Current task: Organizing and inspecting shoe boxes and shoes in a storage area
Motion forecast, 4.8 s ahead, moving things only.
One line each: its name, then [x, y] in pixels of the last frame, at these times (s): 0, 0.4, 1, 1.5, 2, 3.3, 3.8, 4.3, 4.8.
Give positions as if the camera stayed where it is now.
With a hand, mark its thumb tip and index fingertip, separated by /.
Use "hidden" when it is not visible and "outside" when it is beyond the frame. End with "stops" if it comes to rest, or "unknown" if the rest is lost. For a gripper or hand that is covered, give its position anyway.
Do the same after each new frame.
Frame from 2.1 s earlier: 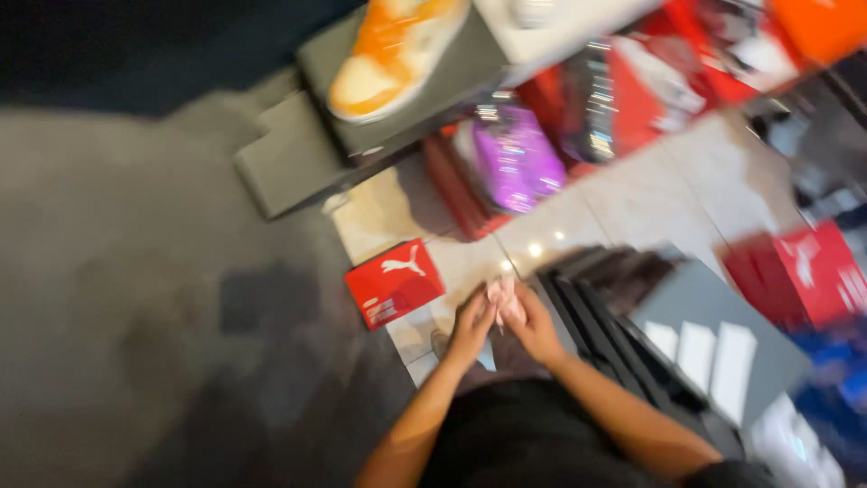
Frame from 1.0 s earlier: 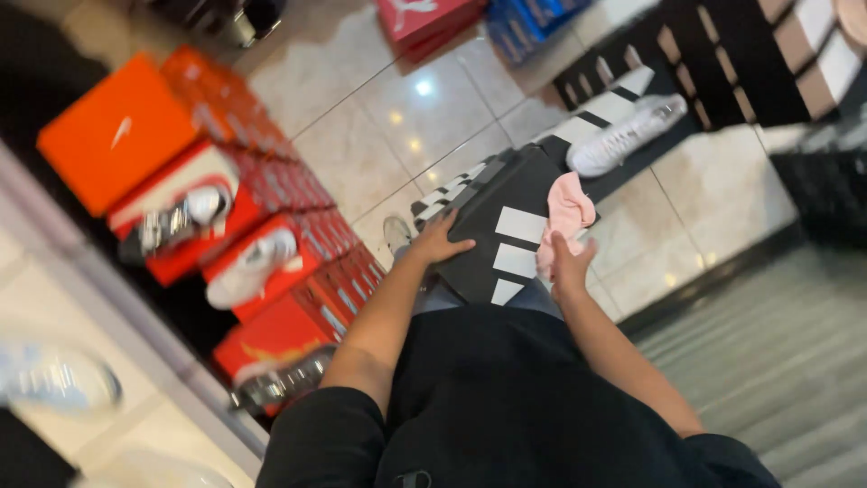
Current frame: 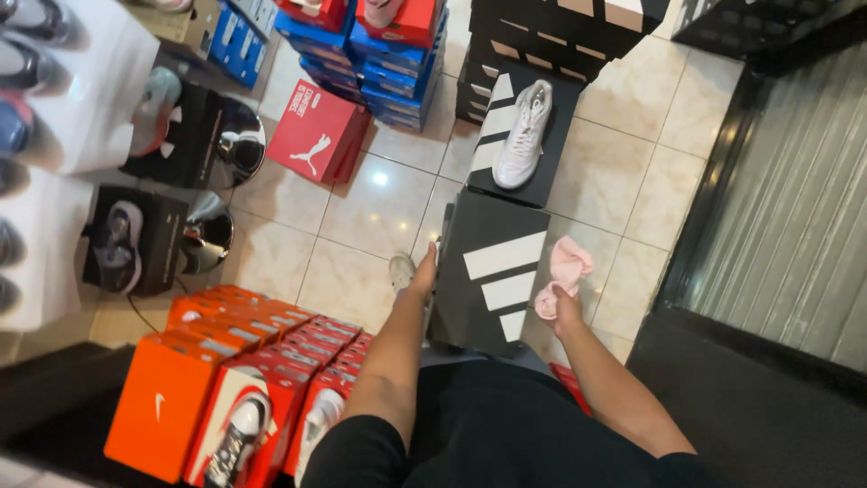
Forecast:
pink cloth: [564, 271] [550, 260] [555, 269] [404, 205] [304, 119] [350, 200] [454, 342] [524, 318] [526, 315]
black Adidas shoe box: [493, 271] [483, 274] [481, 279] [538, 238] stops
red Puma shoe box: [312, 130] [312, 130] [312, 130] [312, 130] [312, 130] [295, 168] [451, 282] [481, 285] [475, 269]
left hand: [429, 242]/[436, 252] [444, 213]/[442, 228] [428, 228]/[431, 235] [291, 202]/[291, 202] [279, 192]/[281, 195] [217, 97]/[235, 92] [459, 216]/[464, 200] [500, 218]/[526, 204] [499, 214]/[523, 200]
right hand: [555, 282]/[564, 286] [535, 269]/[526, 275] [534, 268]/[549, 284] [400, 231]/[428, 203] [303, 129]/[316, 126] [338, 218]/[357, 212] [439, 346]/[453, 348] [485, 303]/[515, 301] [531, 300]/[546, 301]

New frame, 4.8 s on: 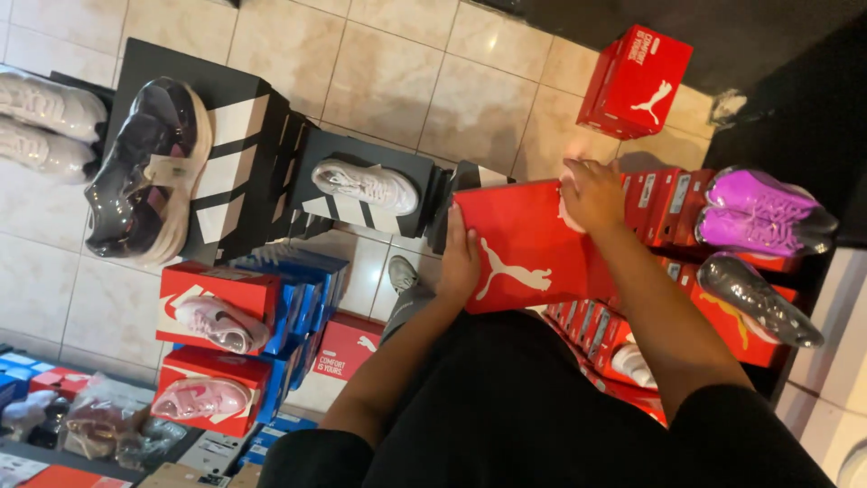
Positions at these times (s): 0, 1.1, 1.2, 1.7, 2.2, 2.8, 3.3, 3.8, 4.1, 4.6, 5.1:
pink cloth: [572, 190] [562, 199] [616, 152] [627, 182] [631, 275] [503, 300] [469, 327] [475, 279] [454, 241] [474, 290] [450, 195]
red Puma shoe box: [526, 247] [540, 239] [531, 238] [538, 237] [543, 228] [557, 225] [550, 226] [546, 219] [546, 232] [549, 228] [550, 221]
left hand: [473, 228]/[456, 201] [475, 226]/[465, 199] [475, 227]/[464, 200] [477, 228]/[466, 200] [476, 221]/[465, 195] [483, 222]/[469, 196] [476, 222]/[462, 196] [466, 279]/[468, 266] [447, 242]/[449, 230] [482, 274]/[479, 270] [444, 191]/[444, 184]
right hand: [555, 184]/[555, 167] [566, 240]/[564, 210] [585, 205]/[588, 168] [606, 213]/[615, 184] [634, 236]/[621, 231] [536, 296]/[524, 292] [470, 305]/[459, 310] [539, 267]/[516, 267] [570, 246]/[607, 196] [574, 242]/[613, 189] [584, 236]/[628, 189]

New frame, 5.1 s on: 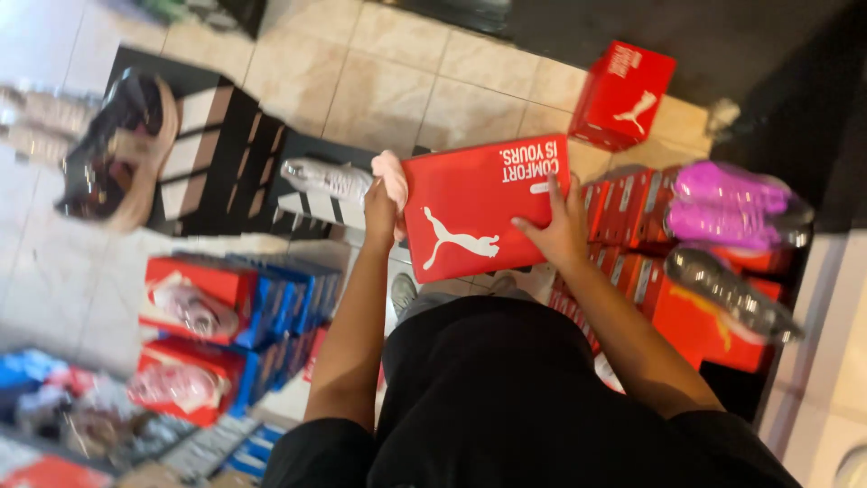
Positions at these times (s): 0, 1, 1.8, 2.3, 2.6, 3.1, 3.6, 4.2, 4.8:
pink cloth: [392, 183] [555, 313] [550, 333] [511, 332] [515, 305] [494, 320] [393, 222] [408, 202] [407, 213]
red Puma shoe box: [486, 207] [504, 283] [525, 300] [514, 288] [519, 292] [514, 286] [514, 272] [490, 197] [510, 204]
left hand: [383, 178]/[388, 174] [555, 330]/[590, 313] [544, 367]/[561, 362] [508, 361]/[527, 350] [510, 337]/[513, 328] [496, 351]/[504, 332] [375, 229]/[385, 222] [409, 185]/[406, 175] [438, 204]/[422, 208]
right hand: [515, 219]/[554, 172] [605, 377]/[595, 356] [633, 385]/[622, 364] [614, 387]/[610, 369] [628, 387]/[621, 369] [625, 379]/[622, 355] [644, 356]/[642, 323] [541, 226]/[599, 238] [533, 215]/[554, 221]

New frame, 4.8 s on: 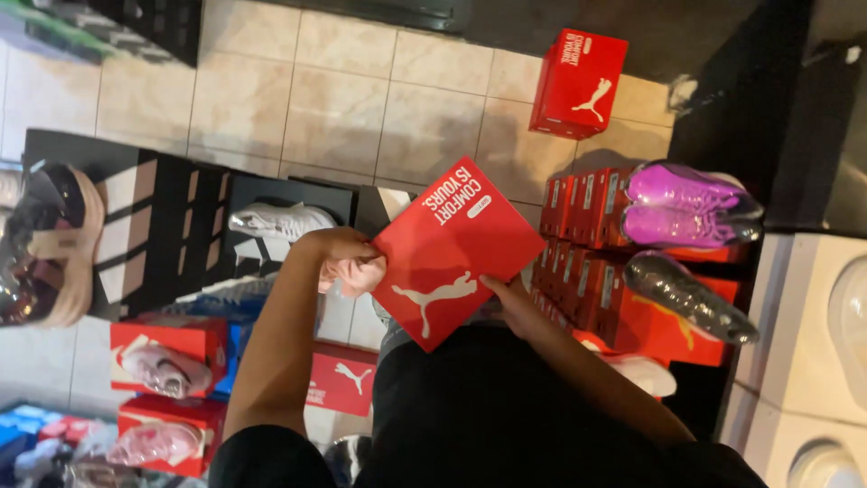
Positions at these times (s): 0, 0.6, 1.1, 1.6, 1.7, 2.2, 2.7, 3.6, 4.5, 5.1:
pink cloth: [352, 274] [376, 296] [400, 333] [544, 305] [568, 299] [578, 234] [585, 135] [617, 20] [545, 41] [508, 72]
red Puma shoe box: [454, 252] [464, 255] [513, 293] [662, 232] [681, 225] [696, 159] [687, 67] [726, 25] [614, 62] [591, 88]
left hand: [380, 263]/[370, 262] [400, 277]/[399, 267] [463, 312]/[459, 261] [614, 272]/[585, 230] [642, 269]/[604, 229] [620, 188]/[614, 177] [620, 101]/[606, 85] outside [557, 31]/[563, 41] [511, 45]/[508, 53]
right hand: [473, 269]/[502, 261] [463, 282]/[491, 272] [556, 328]/[585, 299] [749, 368]/[733, 324] [742, 343]/[743, 314] [727, 282]/[738, 268] [745, 141]/[728, 155] [748, 99]/[736, 113] [611, 91]/[604, 117] [603, 109]/[601, 127]

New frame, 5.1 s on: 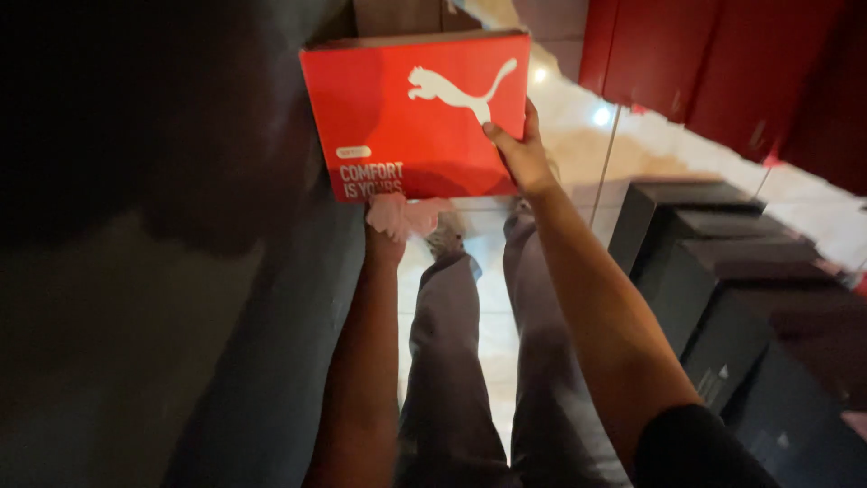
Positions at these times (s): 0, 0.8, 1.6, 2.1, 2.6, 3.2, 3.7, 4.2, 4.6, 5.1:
pink cloth: [404, 216] [414, 246] outside outside outside outside outside outside outside outside
left hand: [369, 224]/[381, 226] [381, 225]/[396, 242] outside unknown
right hand: [485, 130]/[508, 102] [502, 248]/[518, 196] outside outside outside outside outside outside outside outside

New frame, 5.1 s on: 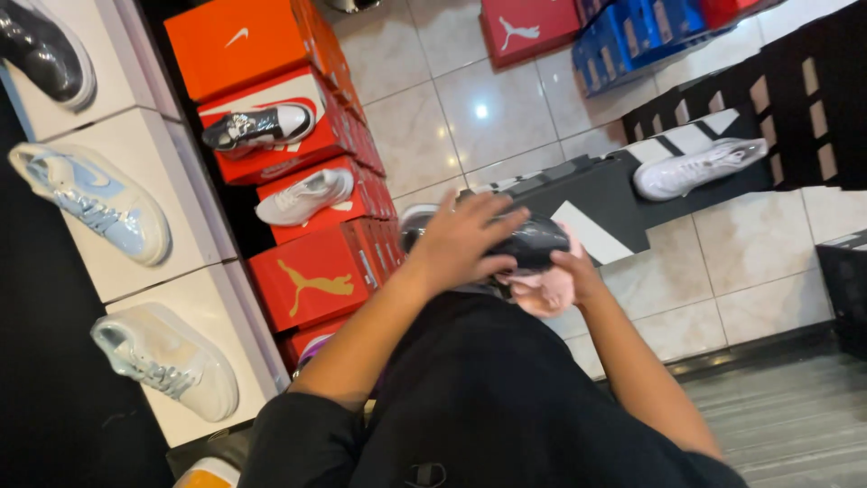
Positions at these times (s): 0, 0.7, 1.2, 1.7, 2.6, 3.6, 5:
pink cloth: [547, 282] [604, 222] [635, 134] [609, 75] [525, 55] [456, 226] [334, 225]
black plastic-wrapped shoe: [488, 237] [551, 173] [603, 121] [602, 111] outside [538, 268] [299, 290]
left hand: [502, 262]/[519, 212] [486, 116]/[508, 136] [540, 116]/[556, 110] [529, 108]/[547, 86] outside [549, 5]/[552, 22] [325, 270]/[324, 295]
right hand: [546, 258]/[543, 221] [634, 189]/[636, 163] [578, 130]/[605, 109] [574, 84]/[577, 66] [559, 28]/[587, 24] [472, 271]/[484, 270] [336, 251]/[318, 263]

